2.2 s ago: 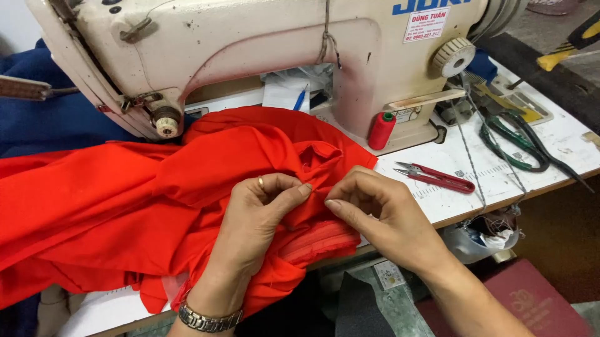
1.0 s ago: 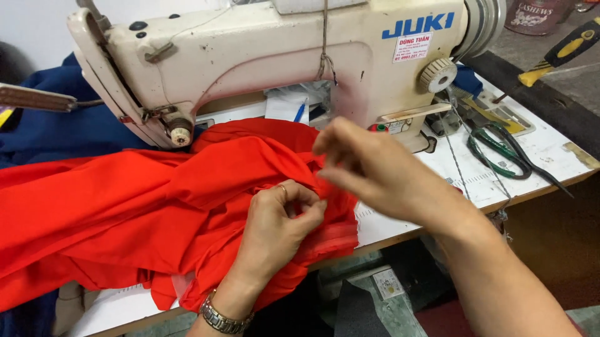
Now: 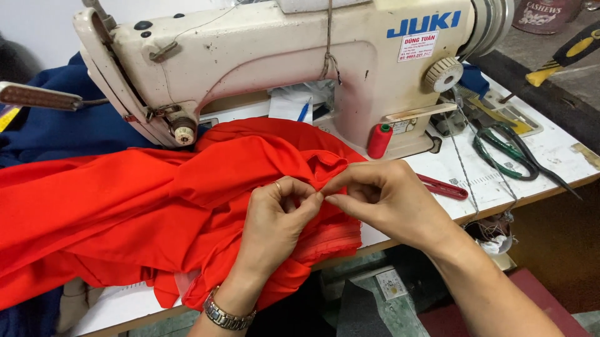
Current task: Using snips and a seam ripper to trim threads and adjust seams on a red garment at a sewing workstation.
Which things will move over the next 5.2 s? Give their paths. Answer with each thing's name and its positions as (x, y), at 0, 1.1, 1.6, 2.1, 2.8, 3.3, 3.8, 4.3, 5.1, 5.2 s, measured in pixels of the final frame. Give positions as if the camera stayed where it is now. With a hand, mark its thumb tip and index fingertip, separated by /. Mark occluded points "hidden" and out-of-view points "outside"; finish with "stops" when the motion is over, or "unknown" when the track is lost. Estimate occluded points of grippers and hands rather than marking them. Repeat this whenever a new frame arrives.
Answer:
red garment: (178, 217) (196, 212) (197, 210) (191, 210) (179, 209) stops
sewing needle with red thread: hidden hidden hidden hidden (320, 190) (321, 192) (318, 193) (319, 194) (315, 202) (317, 201)
left hand: (320, 196)/(320, 202) (315, 192)/(315, 196) (313, 191)/(312, 194) (311, 189)/(312, 193) (311, 190)/(313, 197) (311, 191)/(314, 199) (311, 191)/(313, 200) (309, 193)/(308, 207) stops
right hand: (329, 198)/(321, 196) outside unknown

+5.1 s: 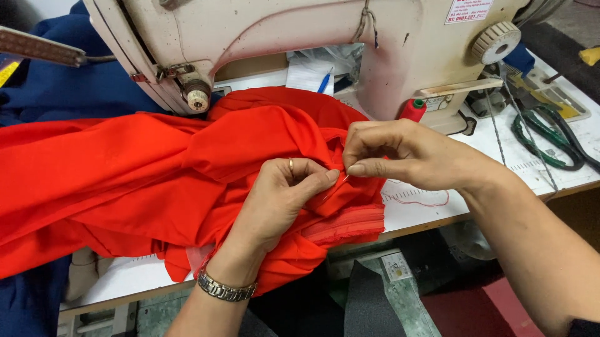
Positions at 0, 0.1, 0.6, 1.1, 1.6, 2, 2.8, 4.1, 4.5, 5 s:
red garment: (191, 182) (191, 182) (191, 181) (189, 184) (189, 185) (186, 186) (193, 187) (193, 184) (160, 188) (161, 183)
sewing needle with red thread: (342, 182) (344, 180) (348, 180) (326, 191) hidden hidden outside hidden hidden hidden
left hand: (337, 174)/(338, 187) (336, 175)/(337, 189) (337, 177)/(338, 191) (331, 165)/(331, 184) (330, 162)/(331, 180) (339, 161)/(345, 177) (281, 127)/(292, 138) (301, 140)/(306, 151) (289, 155)/(282, 146) (280, 159)/(270, 148)
right hand: (353, 172)/(356, 178) (354, 169)/(357, 176) (356, 167)/(361, 174) (346, 177)/(336, 165) (338, 180)/(332, 181) (358, 199)/(349, 194) (599, 87)/(589, 99) outside outside outside

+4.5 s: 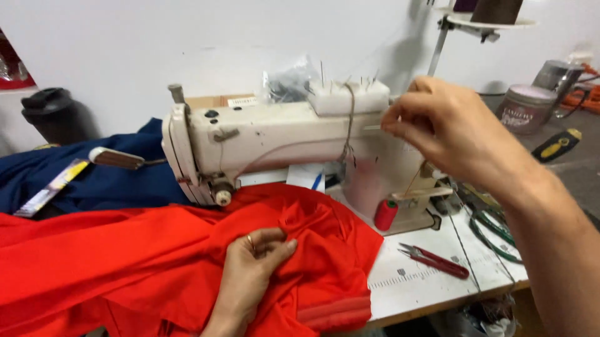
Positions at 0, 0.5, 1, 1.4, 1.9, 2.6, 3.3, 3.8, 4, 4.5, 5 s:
red thread snips: (436, 261) (436, 261) (421, 254) (424, 242) (337, 264) (303, 257) (342, 262) (298, 261) (321, 264) (429, 265) hidden
left hand: (294, 242)/(288, 234) (287, 245)/(278, 235) (286, 245)/(286, 237) (297, 265)/(302, 243) (296, 257)/(298, 247) (280, 245)/(287, 244) (283, 247)/(290, 247) (283, 248)/(290, 249) (282, 248)/(290, 250) (312, 255)/(310, 252) (365, 285)/(360, 287)
right hand: (392, 125)/(392, 126) (375, 90)/(376, 88) (435, 269)/(415, 247) (433, 253)/(420, 241) (346, 270)/(330, 262) (301, 262)/(309, 256) (335, 268)/(337, 263) (296, 265)/(307, 263) (318, 270)/(323, 265) (404, 267)/(404, 239) (374, 284)/(368, 278)

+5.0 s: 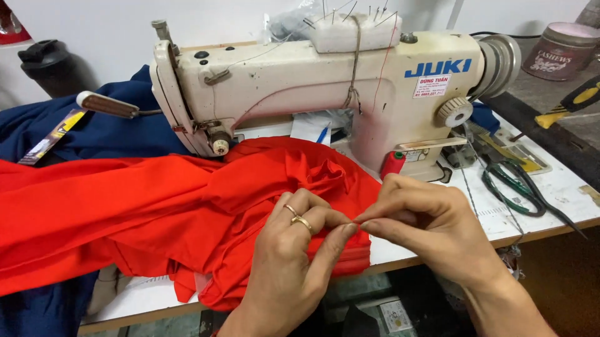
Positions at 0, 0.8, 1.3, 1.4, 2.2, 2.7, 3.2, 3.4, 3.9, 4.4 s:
left hand: (351, 225)/(347, 228) (377, 234)/(359, 205) (376, 229)/(374, 239) (361, 213)/(368, 219) (366, 215)/(349, 225) (364, 219)/(350, 230) (329, 236)/(338, 224) (275, 200)/(282, 194) (312, 209)/(307, 204) (304, 209)/(311, 199)
right hand: (364, 226)/(358, 220) (385, 208)/(388, 213) (374, 208)/(377, 212) (365, 211)/(370, 216) (373, 202)/(389, 217) (381, 203)/(413, 221) (390, 204)/(395, 213) (421, 175)/(412, 157) (336, 204)/(335, 198) (316, 202)/(315, 197)

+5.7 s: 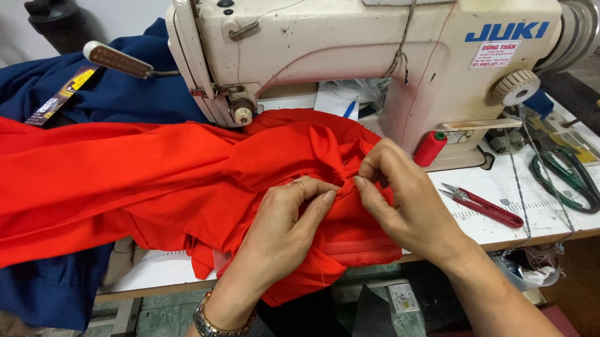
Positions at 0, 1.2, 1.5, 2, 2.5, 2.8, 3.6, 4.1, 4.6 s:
red garment: (208, 185) (171, 197) (137, 203) (147, 199) (153, 198) (176, 193) (165, 202) (157, 204) (153, 202)
left hand: (334, 194)/(346, 192) (293, 262)/(293, 234) outside/(332, 318) (368, 323)/(355, 314) (249, 255)/(246, 230) (242, 238)/(242, 235) (274, 232)/(275, 229) (277, 223)/(279, 239) (274, 224)/(276, 233)
right hand: (360, 178)/(368, 185) (441, 166)/(433, 153) (375, 195)/(361, 182) (368, 192)/(352, 186) (374, 196)/(355, 189) (360, 207)/(337, 189) (437, 127)/(448, 151) (419, 148)/(428, 166) (413, 146)/(408, 162)

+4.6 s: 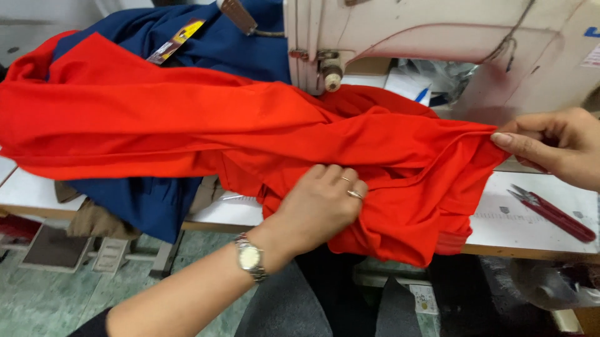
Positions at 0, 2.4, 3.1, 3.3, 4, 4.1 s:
red garment: (262, 142) hidden (292, 150) (294, 149) (299, 142) (298, 140)
right hand: (499, 137)/(487, 154) outside (560, 174)/(536, 160) (495, 161)/(473, 148) (451, 157)/(450, 163) (456, 158)/(447, 155)

